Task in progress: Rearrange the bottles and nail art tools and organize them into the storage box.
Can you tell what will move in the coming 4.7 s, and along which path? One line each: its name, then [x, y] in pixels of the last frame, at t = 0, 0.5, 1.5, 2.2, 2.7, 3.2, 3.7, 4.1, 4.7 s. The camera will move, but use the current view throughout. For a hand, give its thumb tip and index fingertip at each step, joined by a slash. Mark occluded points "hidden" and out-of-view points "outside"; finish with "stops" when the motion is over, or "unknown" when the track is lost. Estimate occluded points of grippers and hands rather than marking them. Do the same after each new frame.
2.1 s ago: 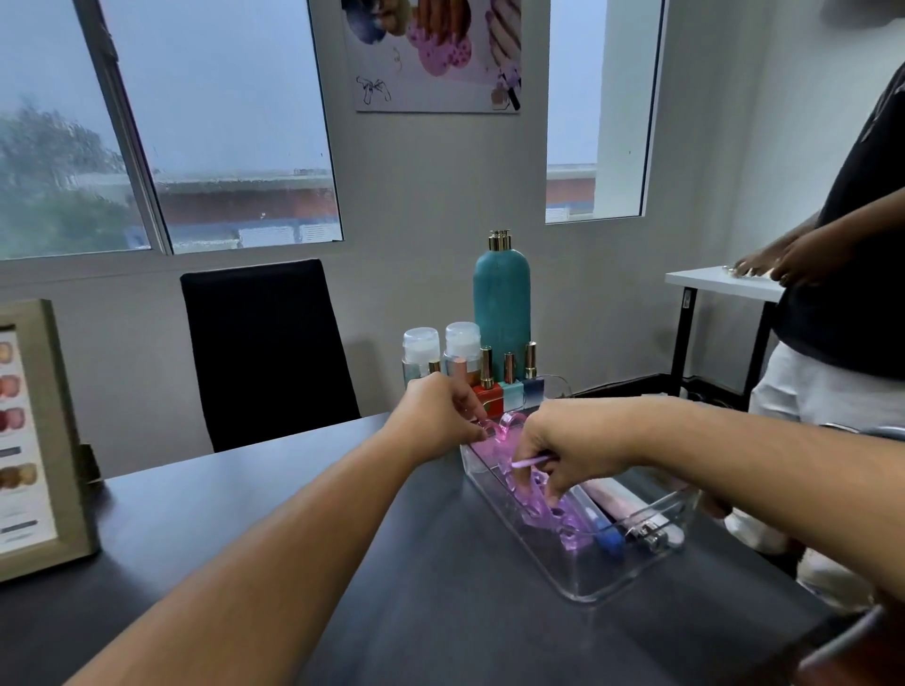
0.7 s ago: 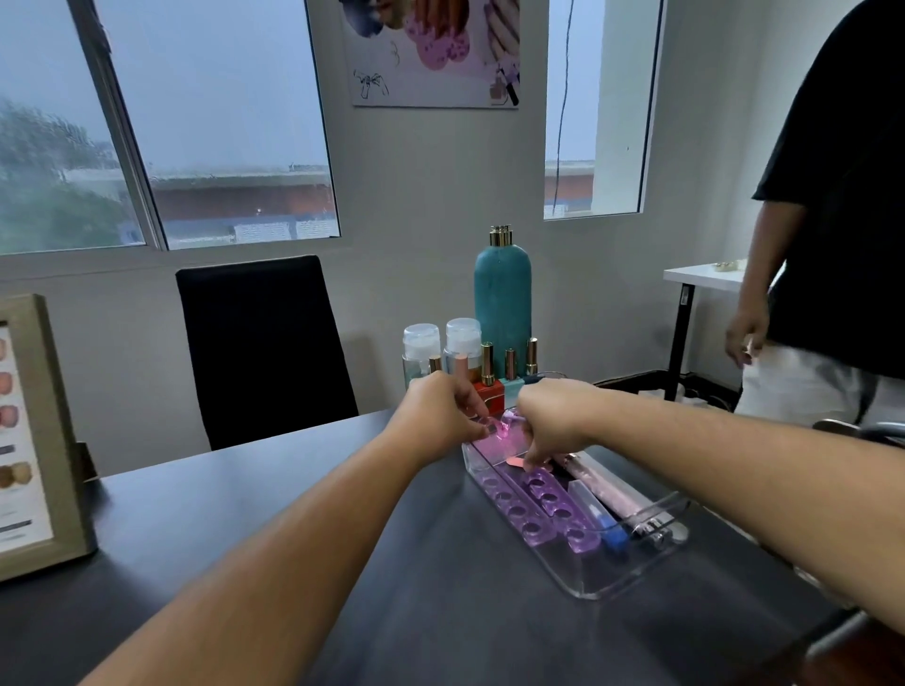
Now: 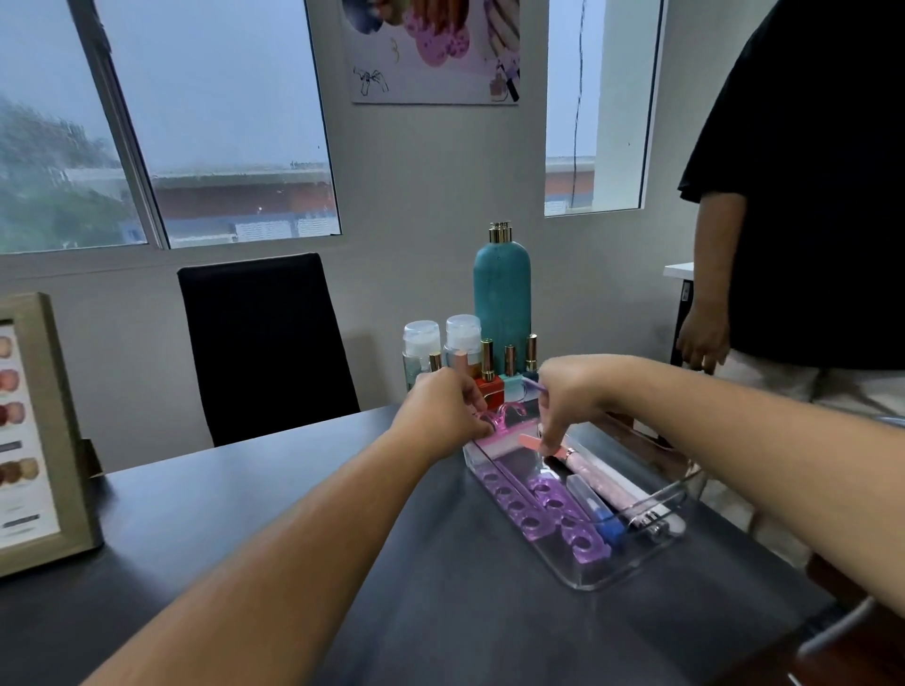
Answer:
purple toe separator: [568, 518] [568, 518] [568, 519] [543, 486] [552, 494] stops
purple-handled nail tool: [532, 383] [572, 367] [593, 383] [591, 395] [614, 366] [619, 371] [624, 382] [626, 386] [621, 389]
small orange nail file: [534, 444] [564, 424] [577, 440] [580, 454] [598, 424] [601, 427] [612, 444] [609, 445] [610, 451]
clear tube with blue cap: [595, 509] [595, 509] [595, 509] [595, 509] [602, 516] [613, 516] [618, 513] [586, 488] [569, 469]
pink translucent nail brush: [506, 429] [517, 430] hidden [529, 431] hidden hidden hidden hidden hidden
left hand: [493, 427]/[487, 417] [521, 432]/[482, 421] [550, 476]/[533, 447] [521, 438]/[523, 396] [589, 498]/[604, 489] [599, 501]/[611, 493] [602, 498]/[615, 490] [571, 471]/[574, 469] [590, 486]/[548, 453]
right hand: [532, 449]/[542, 424] [563, 432]/[582, 428] [577, 450]/[594, 446] [578, 464]/[595, 454] [594, 433]/[610, 427] [598, 435]/[614, 428] [605, 446]/[619, 441] [604, 449]/[620, 446] [609, 456]/[623, 449]

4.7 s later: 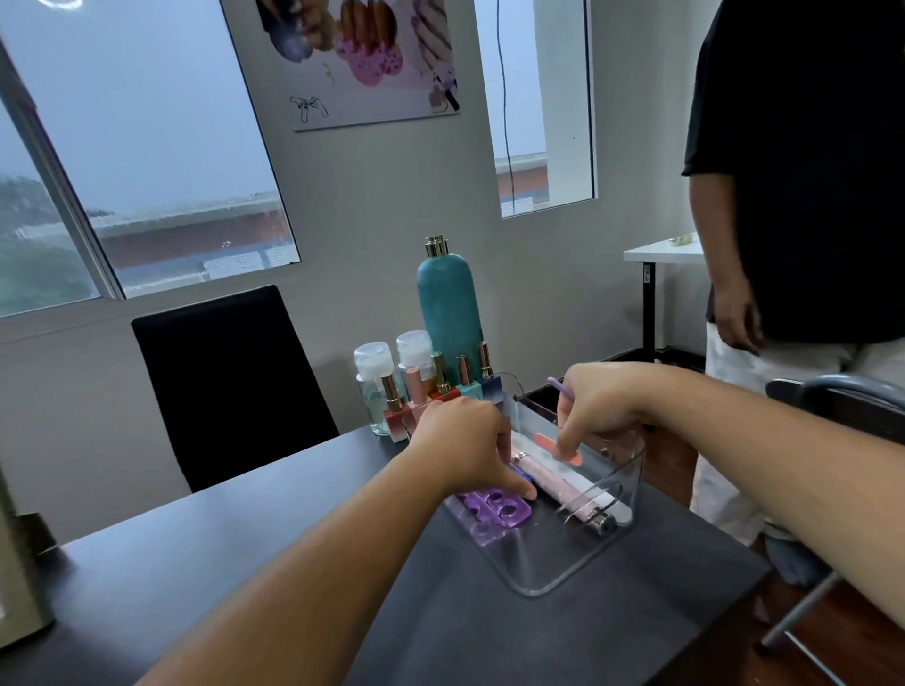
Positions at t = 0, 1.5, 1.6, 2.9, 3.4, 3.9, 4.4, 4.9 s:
purple-handled nail tool: [560, 388] [515, 520] [511, 541] stops
small orange nail file: [557, 450] hidden hidden [558, 505] [562, 511] [558, 508] [558, 504] [550, 511]
clear tube with blue cap: [520, 474] [473, 497] stops
left hand: [545, 487]/[504, 458] [461, 443]/[447, 413] [460, 443]/[447, 414] stops
right hand: [556, 455]/[571, 445] [534, 501]/[528, 500] [541, 511]/[530, 514] [555, 508]/[528, 491] [555, 497]/[541, 502] [547, 491]/[536, 499] [553, 502]/[526, 494] [549, 502]/[544, 493]

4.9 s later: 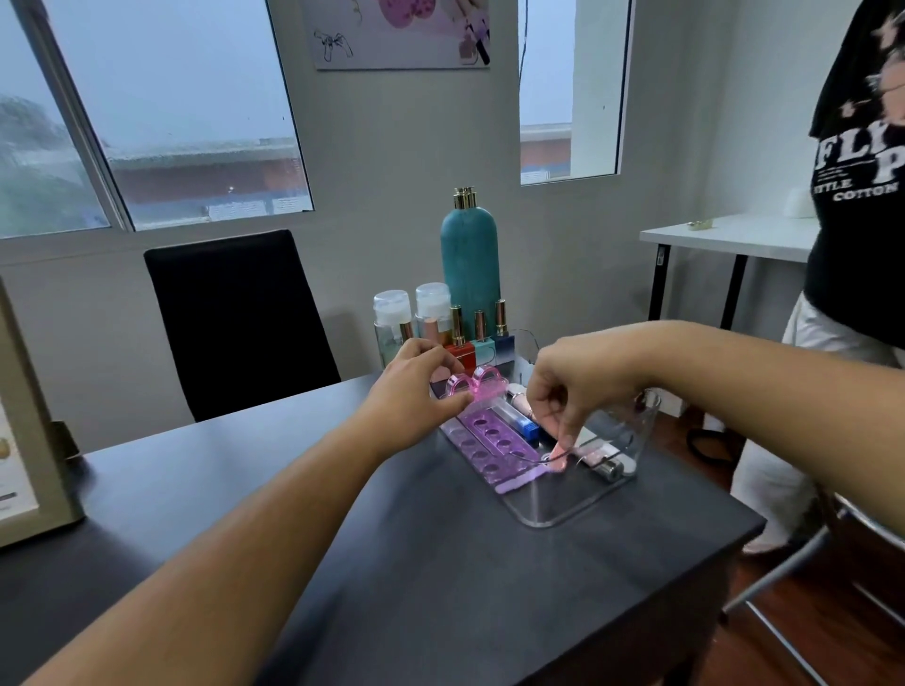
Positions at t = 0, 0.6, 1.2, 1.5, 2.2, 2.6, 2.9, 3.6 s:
clear plastic storage box: [546, 448] [546, 448] [546, 448] [546, 448] [542, 437] [529, 409] [528, 408] [523, 401]
small orange nail file: [559, 457] [529, 491] stops
left hand: [477, 392]/[467, 368] [475, 392]/[466, 368] [475, 389]/[454, 352] [473, 389]/[453, 352] [452, 380]/[446, 352] [448, 353]/[437, 336] [464, 383]/[449, 357] [464, 373]/[449, 360]
right hand: [560, 448]/[557, 439] [550, 478]/[543, 469] [554, 439]/[565, 428] [551, 449]/[569, 431] [573, 393]/[584, 396] [562, 375]/[569, 372] [578, 358]/[572, 372] [571, 351]/[572, 360]

